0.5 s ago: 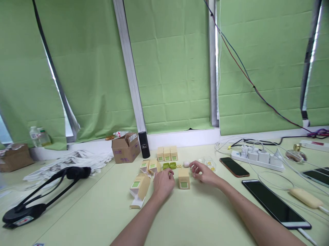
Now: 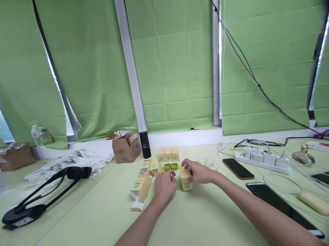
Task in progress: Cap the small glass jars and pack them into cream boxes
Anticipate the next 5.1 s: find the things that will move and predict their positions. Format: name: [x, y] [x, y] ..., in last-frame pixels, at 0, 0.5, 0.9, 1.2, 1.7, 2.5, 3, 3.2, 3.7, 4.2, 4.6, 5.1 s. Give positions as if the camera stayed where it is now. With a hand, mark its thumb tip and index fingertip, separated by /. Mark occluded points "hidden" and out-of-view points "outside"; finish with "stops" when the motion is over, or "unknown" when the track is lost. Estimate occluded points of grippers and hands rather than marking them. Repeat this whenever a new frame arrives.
cream box with green label: [186, 180] [187, 150] [184, 155] [184, 155] [181, 152] stops
green translucent jar shell: [167, 167] [167, 167] [167, 167] [167, 167] [167, 167] [167, 167] [167, 167] [167, 167] [172, 170] [190, 165] [188, 168] [186, 167]
left hand: [171, 177]/[175, 177] [171, 177]/[176, 177] [173, 179]/[178, 177] [173, 178]/[178, 177] [174, 179]/[178, 178] [176, 177]/[178, 181] [163, 166]/[165, 165] [165, 172]/[167, 168] [171, 173]/[176, 177] [180, 169]/[187, 160] [182, 172]/[185, 163] [183, 168]/[185, 169]
right hand: [190, 182]/[183, 168] [190, 151]/[187, 146] [189, 157]/[185, 151] [189, 159]/[186, 157] [182, 155]/[183, 152] [190, 186]/[187, 185] [189, 186]/[186, 185] [188, 187]/[185, 185] [188, 181]/[185, 171] [193, 170]/[193, 159] [190, 175]/[192, 162] [189, 176]/[189, 161]

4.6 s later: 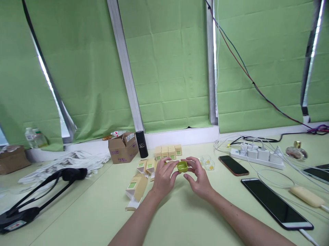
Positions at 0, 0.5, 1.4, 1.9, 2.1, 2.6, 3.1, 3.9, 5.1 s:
green translucent jar shell: [182, 166] [181, 165] [183, 169] [174, 162] [171, 161] [171, 160] [171, 160] [172, 162] [180, 168]
left hand: [177, 170]/[180, 162] [178, 167]/[180, 167] [177, 175]/[182, 163] [176, 166]/[173, 156] [173, 164]/[169, 155] [172, 164]/[168, 156] [173, 163]/[169, 156] [174, 165]/[170, 157] [183, 175]/[179, 163]
right hand: [185, 174]/[187, 160] [185, 174]/[184, 159] [184, 173]/[184, 166] [189, 171]/[186, 171] [188, 179]/[182, 175] [184, 177]/[181, 176] [188, 181]/[177, 175] [186, 170]/[184, 172] [187, 168]/[182, 168]

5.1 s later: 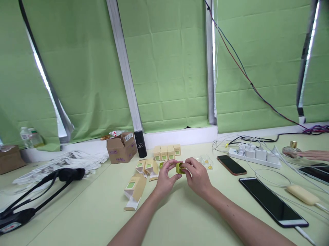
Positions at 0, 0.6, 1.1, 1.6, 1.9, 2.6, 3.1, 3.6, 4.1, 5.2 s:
left hand: [182, 175]/[178, 163] [182, 178]/[180, 165] [183, 180]/[179, 166] [182, 177]/[178, 165] [183, 178]/[179, 165] [181, 175]/[177, 164] [176, 168]/[176, 168] [176, 168]/[177, 172] [175, 167]/[176, 172] [173, 167]/[173, 172]
right hand: [186, 167]/[181, 168] [185, 168]/[182, 173] [183, 170]/[183, 174] [184, 170]/[181, 169] [185, 170]/[182, 173] [185, 174]/[179, 163] stops

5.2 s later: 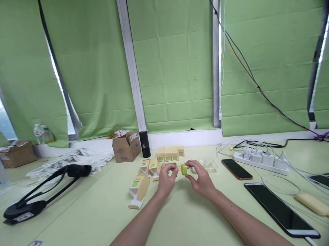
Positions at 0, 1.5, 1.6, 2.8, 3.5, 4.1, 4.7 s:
left hand: [177, 168]/[177, 173] [181, 173]/[183, 164] [181, 173]/[182, 164] [180, 172]/[182, 163] [180, 167]/[180, 169] [178, 172]/[179, 164] [185, 177]/[188, 166]
right hand: [189, 175]/[186, 166] [189, 174]/[182, 169] [189, 173]/[181, 169] [189, 172]/[181, 171] [189, 176]/[184, 164] [187, 173]/[184, 163] [188, 173]/[187, 161]

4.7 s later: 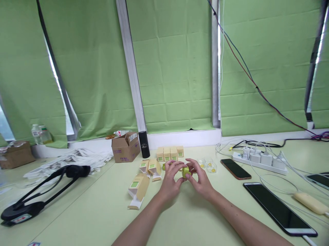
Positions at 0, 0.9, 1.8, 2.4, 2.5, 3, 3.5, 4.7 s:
green translucent jar shell: [186, 172] [177, 164] [175, 163] [176, 164] [176, 164] [178, 166] [180, 167] [179, 165]
small white inner jar: hidden [193, 168] [189, 164] [189, 164] [188, 164] [185, 166] stops
left hand: [184, 178]/[187, 167] [176, 166]/[175, 159] [174, 164]/[173, 158] [175, 164]/[175, 159] [176, 164]/[176, 159] [178, 166]/[177, 162] [182, 168]/[178, 163] [182, 169]/[180, 161]
right hand: [187, 173]/[186, 161] [198, 170]/[193, 166] [190, 165]/[189, 162] [190, 165]/[188, 159] [190, 165]/[188, 158] [186, 167]/[185, 164] [185, 167]/[184, 164] [183, 170]/[185, 167]

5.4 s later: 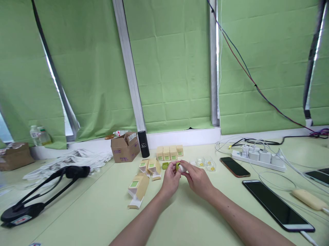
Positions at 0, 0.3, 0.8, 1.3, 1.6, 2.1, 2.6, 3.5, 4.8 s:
green translucent jar shell: [178, 167] [179, 167] [178, 169] [179, 168] [181, 166] [182, 166] [183, 166] [174, 161] [172, 162]
clear cap with yellow center: [211, 166] [211, 166] [211, 166] [211, 166] [211, 166] [211, 166] [211, 166] [211, 165] [189, 169]
left hand: [183, 167]/[181, 163] [184, 170]/[182, 161] [185, 169]/[184, 163] [177, 165]/[179, 159] [175, 168]/[175, 159] [178, 172]/[182, 162] [181, 172]/[181, 162] [175, 162]/[176, 162] [173, 161]/[174, 162]
right hand: [186, 172]/[178, 162] [187, 171]/[179, 163] [187, 172]/[179, 164] [185, 173]/[183, 164] [184, 168]/[186, 161] [187, 163]/[185, 165] [191, 162]/[186, 167] [214, 166]/[211, 166] [190, 170]/[187, 160]

